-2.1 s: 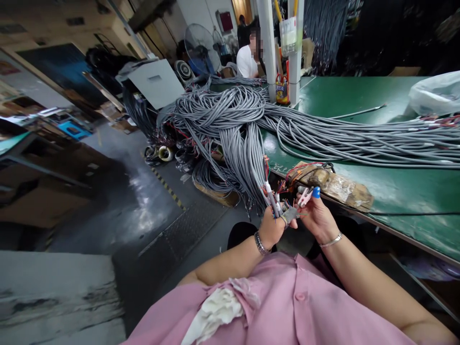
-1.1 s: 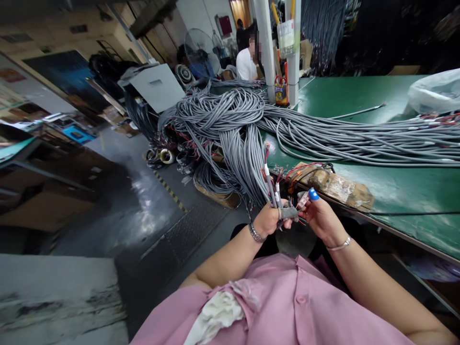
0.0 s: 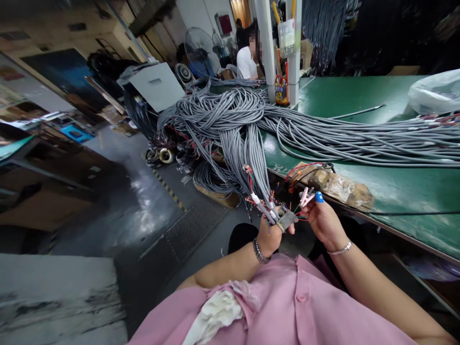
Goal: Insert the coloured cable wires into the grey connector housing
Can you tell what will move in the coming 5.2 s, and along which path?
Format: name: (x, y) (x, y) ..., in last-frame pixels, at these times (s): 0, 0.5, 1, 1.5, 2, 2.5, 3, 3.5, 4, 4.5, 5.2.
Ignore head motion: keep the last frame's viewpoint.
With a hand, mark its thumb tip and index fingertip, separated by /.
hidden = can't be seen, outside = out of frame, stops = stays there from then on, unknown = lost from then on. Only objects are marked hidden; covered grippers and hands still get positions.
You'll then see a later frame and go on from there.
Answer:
bunch of grey cables with coloured wire ends: (264, 208) (269, 200) (268, 202) (268, 199) (274, 213) (283, 210) (278, 211) (264, 206) (271, 208) (267, 197) (279, 193)
left hand: (293, 213)/(292, 230) (294, 205)/(296, 221) (293, 207)/(296, 223) (293, 206)/(297, 221) (297, 216)/(295, 231) (301, 220)/(297, 231) (301, 226)/(299, 233) (290, 212)/(292, 224) (295, 217)/(294, 228) (291, 211)/(292, 222) (302, 208)/(299, 222)
right hand: (315, 193)/(306, 199) (314, 190)/(299, 195) (311, 191)/(303, 194) (316, 190)/(301, 193) (300, 210)/(298, 211) (303, 211)/(298, 211) (293, 214)/(296, 218) (299, 209)/(296, 217) (293, 208)/(293, 213) (320, 195)/(305, 203) (316, 191)/(299, 195)

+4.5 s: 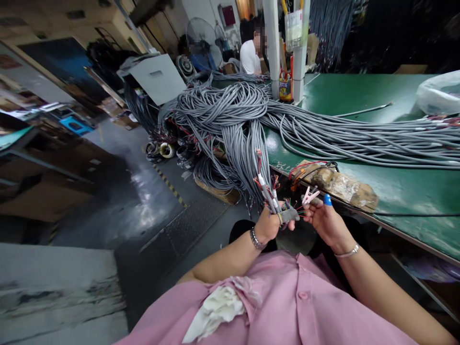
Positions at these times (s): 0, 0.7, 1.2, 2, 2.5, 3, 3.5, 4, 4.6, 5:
bunch of grey cables with coloured wire ends: (270, 196) (282, 192) (281, 191) (273, 198) (275, 200) (292, 218) (283, 208) (267, 201) (279, 201) (274, 203)
left hand: (295, 210)/(295, 221) (306, 207)/(302, 221) (306, 208)/(301, 220) (299, 208)/(298, 224) (299, 211)/(298, 225) (305, 229)/(298, 237) (303, 219)/(299, 229) (295, 211)/(297, 225) (304, 209)/(302, 225) (301, 211)/(300, 226)
right hand: (324, 195)/(308, 202) (321, 190)/(303, 194) (324, 190)/(305, 196) (319, 191)/(304, 196) (323, 191)/(305, 200) (298, 216)/(294, 218) (302, 215)/(301, 218) (321, 196)/(310, 203) (320, 188)/(305, 192) (325, 188)/(306, 195)

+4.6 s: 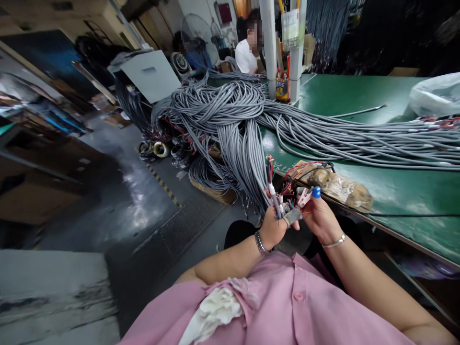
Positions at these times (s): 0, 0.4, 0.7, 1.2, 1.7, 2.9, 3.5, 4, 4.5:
bunch of grey cables with coloured wire ends: (275, 201) (270, 204) (263, 204) (270, 199) (276, 207) (275, 201) (260, 209) (268, 212) (269, 210)
left hand: (301, 210)/(298, 226) (298, 212)/(296, 226) (292, 210)/(292, 225) (293, 204)/(296, 219) (298, 210)/(296, 223) (297, 207)/(296, 221) (288, 214)/(288, 223) (294, 218)/(289, 233) (294, 217)/(291, 231)
right hand: (316, 188)/(301, 193) (321, 189)/(303, 196) (315, 190)/(303, 195) (316, 192)/(301, 198) (315, 190)/(303, 192) (316, 189)/(304, 193) (304, 220)/(295, 215) (294, 213)/(293, 217) (296, 212)/(297, 215)

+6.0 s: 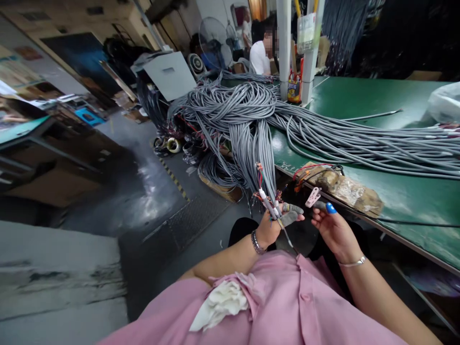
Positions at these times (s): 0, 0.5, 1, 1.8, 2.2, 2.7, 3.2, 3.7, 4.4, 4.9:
bunch of grey cables with coloured wire ends: (268, 203) (263, 200) (274, 222) (282, 221) (312, 240) (302, 230) (268, 203) (284, 211) (282, 211) (288, 215)
left hand: (297, 214)/(301, 212) (289, 224)/(293, 209) (292, 244)/(294, 235) (300, 235)/(302, 225) (306, 240)/(311, 229) (312, 246)/(308, 241) (294, 214)/(292, 226) (303, 228)/(293, 238) (301, 225)/(290, 237) (303, 234)/(291, 240)
right hand: (328, 205)/(319, 206) (299, 231)/(294, 225) (290, 230)/(283, 221) (304, 234)/(302, 227) (314, 230)/(318, 231) (303, 228)/(308, 228) (299, 228)/(301, 231) (299, 219)/(302, 222) stops

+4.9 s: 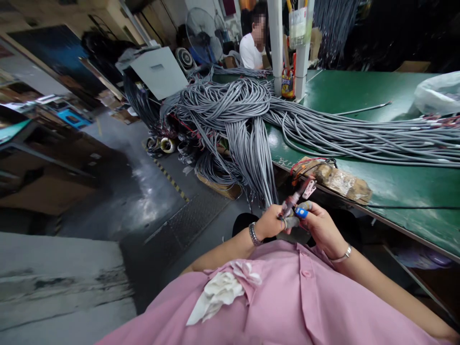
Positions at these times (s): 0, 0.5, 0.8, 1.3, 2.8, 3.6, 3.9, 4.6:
bunch of grey cables with coloured wire ends: (287, 207) (276, 201) (280, 204) (274, 187) (279, 187) (276, 192) (280, 198) (276, 198)
left hand: (302, 223)/(291, 229) (297, 218)/(286, 228) (298, 221)/(287, 229) (296, 212)/(290, 218) (302, 207)/(295, 217) (301, 207)/(292, 221) (303, 209)/(296, 221) (300, 206)/(296, 218)
right hand: (298, 211)/(299, 213) (303, 211)/(296, 210) (296, 208)/(295, 210) (320, 192)/(308, 199) (319, 185)/(308, 191) (327, 185)/(307, 190) (309, 203)/(303, 206) (302, 205)/(302, 206)

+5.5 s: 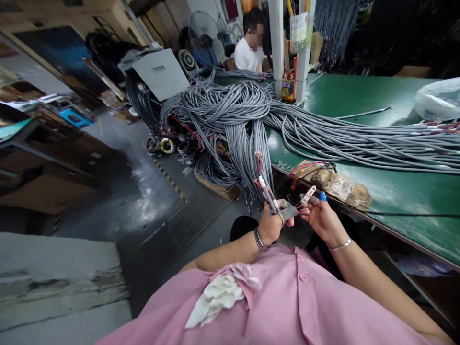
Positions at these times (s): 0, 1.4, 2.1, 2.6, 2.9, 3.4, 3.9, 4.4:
bunch of grey cables with coloured wire ends: (267, 196) (269, 199) (277, 200) (272, 204) (279, 210) (278, 206) (290, 211) (283, 203)
left hand: (295, 208)/(292, 219) (295, 206)/(295, 218) (299, 207)/(296, 216) (297, 211)/(291, 219) (300, 217)/(294, 223) (299, 215)/(294, 227) (300, 223)/(295, 233) (301, 218)/(298, 229)
right hand: (319, 192)/(305, 198) (315, 189)/(305, 192) (317, 186)/(306, 189) (319, 197)/(305, 202) (301, 210)/(300, 212) (308, 206)/(302, 211) (298, 211)/(297, 213) (300, 214)/(301, 216)

